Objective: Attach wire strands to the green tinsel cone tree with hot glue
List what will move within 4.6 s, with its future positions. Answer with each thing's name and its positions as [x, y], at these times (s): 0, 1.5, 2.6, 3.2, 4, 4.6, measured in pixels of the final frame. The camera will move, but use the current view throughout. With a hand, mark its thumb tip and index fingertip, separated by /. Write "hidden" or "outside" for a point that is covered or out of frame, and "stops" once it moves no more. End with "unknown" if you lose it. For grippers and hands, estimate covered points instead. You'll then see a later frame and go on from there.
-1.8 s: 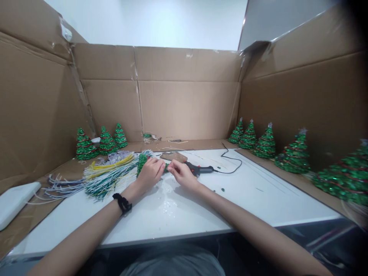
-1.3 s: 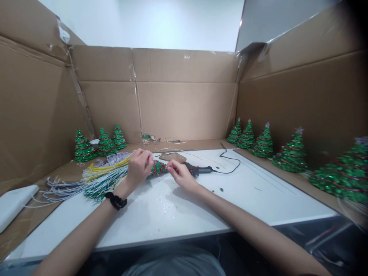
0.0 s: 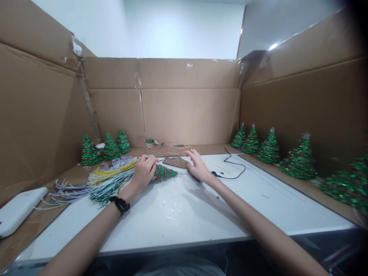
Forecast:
green tinsel cone tree: [161, 173] [162, 171] [154, 168] stops
pale yellow wire strands: hidden hidden [166, 217] [165, 213] [152, 195] [157, 199]
short wooden stick: hidden [172, 143] [181, 183] stops
left hand: [153, 163]/[158, 163] [150, 166]/[156, 166] [171, 171]/[166, 184] [172, 171]/[172, 182] [169, 168]/[167, 178] [176, 176]/[175, 187]
right hand: [186, 162]/[181, 157] [179, 148]/[180, 150] [166, 165]/[165, 169] [168, 166]/[170, 172] [169, 165]/[165, 161] [173, 165]/[170, 159]

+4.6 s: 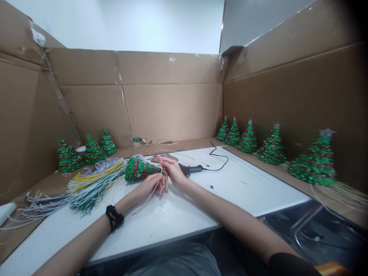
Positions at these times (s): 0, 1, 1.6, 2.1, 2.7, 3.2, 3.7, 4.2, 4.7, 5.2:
green tinsel cone tree: [140, 169] [140, 169] [140, 169] [139, 166] [142, 170] [141, 170] [141, 170] [145, 165] stops
pale yellow wire strands: [145, 199] [162, 176] [155, 174] [152, 169] [145, 160] [145, 160] [139, 160] [144, 162] stops
short wooden stick: [166, 182] [179, 168] hidden hidden hidden hidden hidden hidden hidden hidden
left hand: [164, 174]/[163, 185] [164, 175]/[164, 180] [159, 173]/[156, 185] [153, 168]/[152, 176] [134, 159]/[128, 165] [135, 157]/[131, 166] [136, 156]/[130, 166] [139, 165]/[138, 167] unknown
right hand: [160, 164]/[157, 158] [183, 148]/[182, 140] [155, 170]/[155, 177] [156, 167]/[155, 171] [162, 167]/[159, 169] [161, 167]/[159, 169] [159, 167]/[158, 169] [159, 166]/[159, 168] [164, 163]/[161, 164] [165, 164]/[162, 165]

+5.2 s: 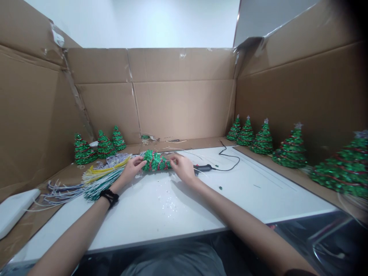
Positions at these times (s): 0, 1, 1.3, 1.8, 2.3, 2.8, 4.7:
pale yellow wire strands: [151, 161] [151, 166] [150, 166] [148, 166] [145, 172] [145, 177] [140, 179]
left hand: [147, 162]/[145, 163] [143, 177]/[137, 177] [144, 180]/[141, 178] [147, 161]/[138, 168] [149, 157]/[145, 164] [158, 166]/[152, 173] [154, 167]/[153, 171]
right hand: [173, 161]/[169, 163] [173, 163]/[171, 167] [173, 162]/[172, 165] [172, 164]/[172, 167] [166, 165]/[165, 167] [163, 168]/[161, 170] [172, 170]/[165, 170]

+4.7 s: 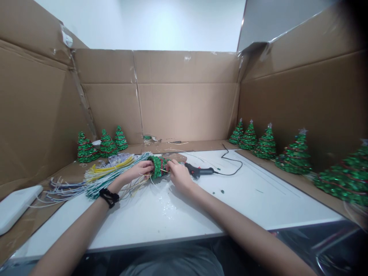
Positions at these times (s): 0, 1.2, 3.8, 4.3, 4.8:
right hand: [174, 171]/[167, 171] [163, 170]/[163, 173] [165, 161]/[166, 166] [169, 159]/[170, 163] [166, 162]/[161, 164]

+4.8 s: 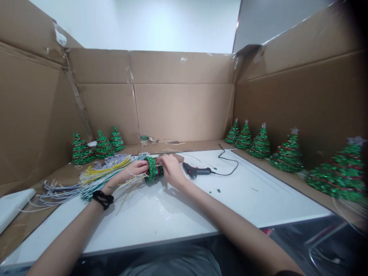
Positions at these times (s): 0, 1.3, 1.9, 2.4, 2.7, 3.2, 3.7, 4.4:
pale yellow wire strands: [135, 182] [142, 178] [136, 181] [134, 183] [137, 184] hidden hidden hidden
left hand: [152, 167]/[150, 172] [142, 180]/[151, 171] [125, 187]/[130, 188] [120, 190]/[124, 192] [131, 178]/[134, 165] [144, 159]/[146, 158] [150, 170]/[150, 173] [150, 166]/[151, 169]
right hand: [164, 162]/[158, 165] [158, 164]/[157, 167] [158, 164]/[157, 167] [158, 164]/[158, 168] [159, 165]/[159, 169] [159, 166]/[158, 169] [161, 165]/[161, 170] [188, 158]/[182, 155]

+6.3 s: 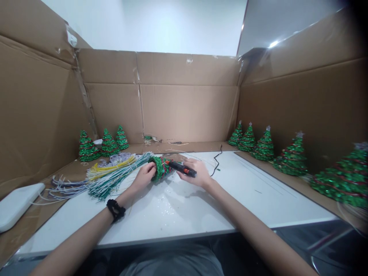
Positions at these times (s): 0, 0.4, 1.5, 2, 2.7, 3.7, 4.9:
black hot glue gun: [182, 169] [182, 168] [183, 167] [184, 165] [198, 168] [196, 179] [196, 179]
right hand: [178, 172]/[186, 174] [178, 172]/[188, 174] [178, 172]/[186, 173] [180, 169]/[182, 168] [192, 178]/[197, 169] [162, 159]/[165, 163] [165, 160]/[161, 157]

